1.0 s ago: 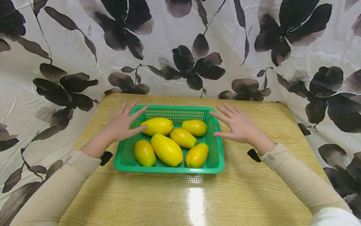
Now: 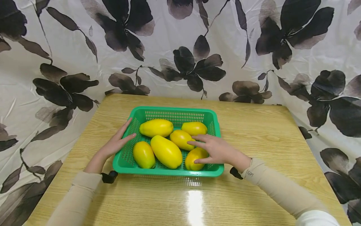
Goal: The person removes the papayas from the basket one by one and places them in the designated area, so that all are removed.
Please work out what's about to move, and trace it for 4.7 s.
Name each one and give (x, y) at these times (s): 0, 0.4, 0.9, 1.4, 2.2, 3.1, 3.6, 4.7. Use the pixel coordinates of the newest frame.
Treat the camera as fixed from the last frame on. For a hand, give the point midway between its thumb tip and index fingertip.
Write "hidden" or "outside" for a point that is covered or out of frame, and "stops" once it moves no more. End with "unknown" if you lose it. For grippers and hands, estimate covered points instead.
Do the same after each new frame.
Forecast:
small yellow papaya: (196, 159) (196, 159) (194, 161) (191, 161) (205, 145) (234, 127) (231, 131) (225, 135)
right hand: (186, 152) (185, 158) (186, 161) (187, 162) (196, 148) (224, 128) (222, 132) (217, 136)

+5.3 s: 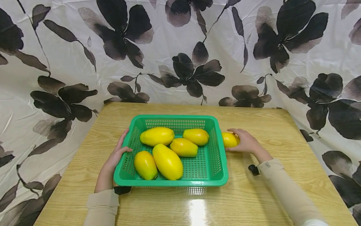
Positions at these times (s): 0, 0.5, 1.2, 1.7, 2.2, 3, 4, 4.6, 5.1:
right hand: (221, 139) (223, 135) (215, 133) (202, 134) (192, 138) (187, 140) (189, 144) (188, 143) (191, 136)

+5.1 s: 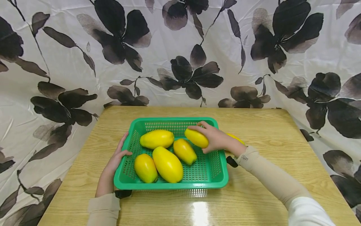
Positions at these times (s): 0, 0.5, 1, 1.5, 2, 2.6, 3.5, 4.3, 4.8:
small yellow papaya: (197, 138) (208, 131) (221, 128) (236, 126) (248, 132) (255, 136) (252, 143) (258, 143) (258, 143)
right hand: (190, 138) (199, 132) (212, 128) (226, 126) (238, 130) (245, 134) (243, 141) (248, 129) (231, 122)

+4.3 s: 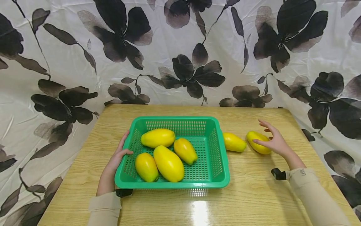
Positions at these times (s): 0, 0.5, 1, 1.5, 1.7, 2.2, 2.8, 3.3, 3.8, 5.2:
small orange-yellow papaya: (186, 151) (186, 151) (186, 151) (186, 151) (186, 151) (186, 151) (186, 151) (186, 152) (187, 152) (202, 137)
right hand: (250, 129) (233, 121) (208, 118) (181, 120) (173, 125) (166, 137) (170, 147) (173, 152) (173, 151) (186, 134)

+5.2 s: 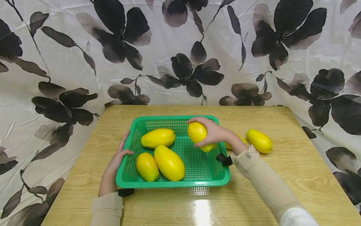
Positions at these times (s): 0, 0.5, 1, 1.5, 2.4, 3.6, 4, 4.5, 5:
small orange-yellow papaya: (201, 136) (215, 141) (228, 147) (241, 152) (238, 160) (232, 163) (233, 161) stops
right hand: (186, 134) (199, 137) (212, 141) (225, 146) (224, 155) (217, 156) (220, 153) (223, 145) (216, 135)

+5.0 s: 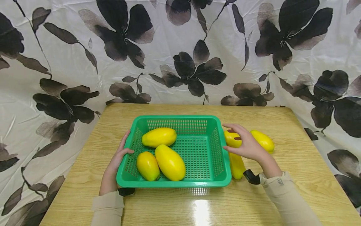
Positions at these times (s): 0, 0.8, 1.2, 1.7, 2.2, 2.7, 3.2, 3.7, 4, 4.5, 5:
large yellow papaya: (170, 163) (170, 163) (170, 163) (170, 163) (170, 163) (170, 164) (172, 163) (172, 162) (172, 160) (175, 150) (187, 142)
right hand: (218, 136) (195, 127) (182, 128) (168, 135) (161, 149) (158, 157) (157, 163) (158, 165) (158, 161) (161, 146) (174, 137)

